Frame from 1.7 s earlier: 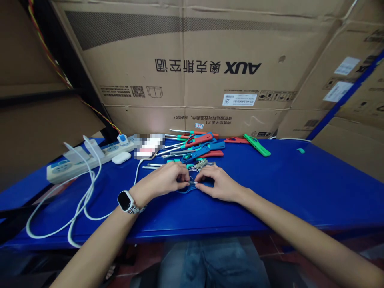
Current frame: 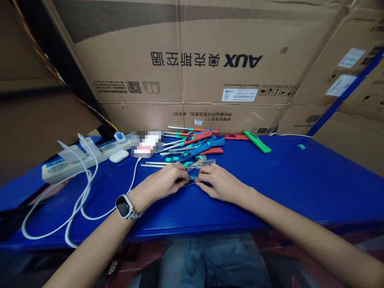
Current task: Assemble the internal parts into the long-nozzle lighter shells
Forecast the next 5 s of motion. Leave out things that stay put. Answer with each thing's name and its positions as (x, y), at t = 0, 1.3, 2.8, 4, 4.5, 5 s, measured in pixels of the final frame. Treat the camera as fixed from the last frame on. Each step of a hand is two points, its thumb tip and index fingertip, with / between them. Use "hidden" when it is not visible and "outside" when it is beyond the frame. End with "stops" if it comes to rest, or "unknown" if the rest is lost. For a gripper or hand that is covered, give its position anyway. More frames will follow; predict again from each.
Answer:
clear fuel tank with thin tube: hidden (200, 165) (203, 170) (204, 175) stops
left hand: (187, 181)/(188, 186) (194, 184)/(186, 177) (191, 176)/(191, 180) (190, 177)/(193, 180) stops
right hand: (197, 183)/(199, 187) (198, 169)/(198, 167) (203, 175)/(194, 167) (200, 177)/(205, 180) (206, 179)/(203, 182) (200, 176)/(202, 175)

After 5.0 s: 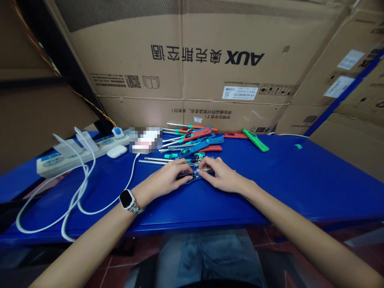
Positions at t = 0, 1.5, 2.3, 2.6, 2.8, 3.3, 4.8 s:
blue lighter shell base half: (196, 178) (195, 180) (195, 180) (195, 181) (195, 181) (191, 180) (185, 179)
long metal nozzle tube: hidden hidden hidden hidden hidden (149, 190) (163, 172)
left hand: (193, 177)/(193, 176) (190, 176)/(191, 176) (188, 179)/(189, 176) (190, 183)/(188, 178) (190, 183)/(189, 178) (178, 180)/(176, 176) (167, 174)/(176, 171)
right hand: (199, 172)/(201, 172) (198, 176)/(196, 175) (197, 178)/(194, 177) (196, 178)/(194, 176) (196, 178)/(194, 177) (200, 177)/(198, 177) (186, 172)/(185, 174)

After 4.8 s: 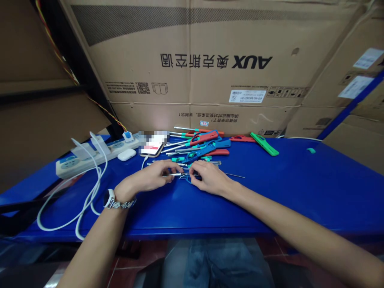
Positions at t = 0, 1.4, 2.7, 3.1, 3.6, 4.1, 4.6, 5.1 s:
long metal nozzle tube: (170, 175) (174, 173) (172, 182) (163, 191) (174, 184) stops
left hand: (174, 178)/(183, 175) (179, 175)/(179, 175) (186, 184)/(184, 183) (183, 188)/(185, 184) (186, 182)/(187, 185) (186, 181)/(186, 185) (185, 180)/(188, 184) (186, 181)/(184, 184)

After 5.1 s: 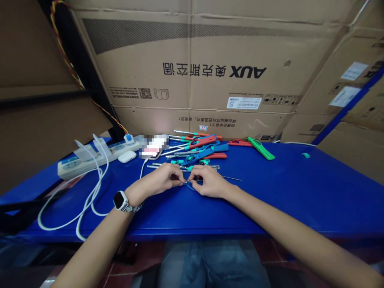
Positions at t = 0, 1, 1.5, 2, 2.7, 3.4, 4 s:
blue lighter shell base half: (193, 186) (198, 186) stops
long metal nozzle tube: (174, 185) (174, 184) (170, 181) (166, 180) (164, 185) stops
left hand: (184, 183)/(183, 187) (186, 185)/(185, 185) (192, 179)/(193, 178) (193, 178)/(193, 181) (192, 181)/(191, 187) stops
right hand: (193, 182)/(189, 184) (204, 180)/(202, 184) stops

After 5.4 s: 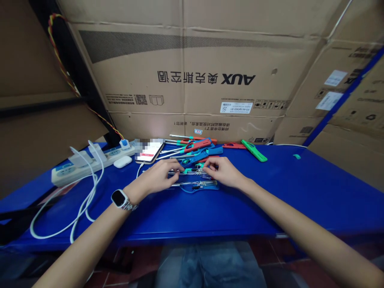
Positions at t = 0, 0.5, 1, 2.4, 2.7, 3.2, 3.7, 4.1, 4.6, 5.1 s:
small teal plastic trigger: (188, 171) (186, 169) (186, 171) (189, 185) (189, 187) (192, 186) (193, 185) (194, 186) (196, 184) (196, 183)
left hand: (178, 172)/(185, 173) (181, 167)/(184, 168) (182, 170)/(185, 171) (186, 183)/(188, 184) (186, 183)/(188, 186) (188, 185)/(190, 187) (189, 185)/(189, 182) (189, 190)/(189, 193) stops
right hand: (204, 169)/(205, 173) (190, 173)/(189, 170) (191, 171)/(190, 170) (203, 187)/(201, 190) (202, 188)/(204, 193) (203, 188)/(205, 194) (193, 188)/(192, 185) (195, 188)/(194, 186) (197, 185)/(196, 185) (197, 184)/(196, 185)

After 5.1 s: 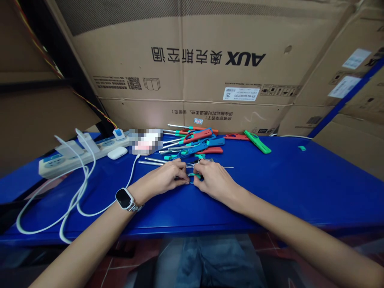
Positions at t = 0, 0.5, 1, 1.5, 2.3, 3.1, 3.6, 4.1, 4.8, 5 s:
blue lighter shell cover half: (194, 149) (194, 149) (194, 149) (190, 150) (199, 169) stops
long metal nozzle tube: hidden hidden hidden (170, 176) (170, 176) hidden hidden hidden (166, 170) (167, 164)
left hand: (189, 182)/(189, 185) (190, 182)/(189, 185) (189, 180)/(191, 174) (179, 157)/(182, 150) (185, 170)/(186, 169) (182, 175)/(181, 173) (180, 176)/(178, 176) (181, 176)/(180, 175) (183, 172)/(180, 171) (182, 169)/(182, 167)
right hand: (197, 176)/(196, 177) (195, 179)/(196, 180) (199, 157)/(194, 156) (195, 151)/(197, 153) (207, 172)/(203, 170) (205, 178)/(202, 172) (204, 178)/(199, 170) (204, 178)/(199, 171) (203, 180)/(205, 175) (202, 178)/(206, 179)

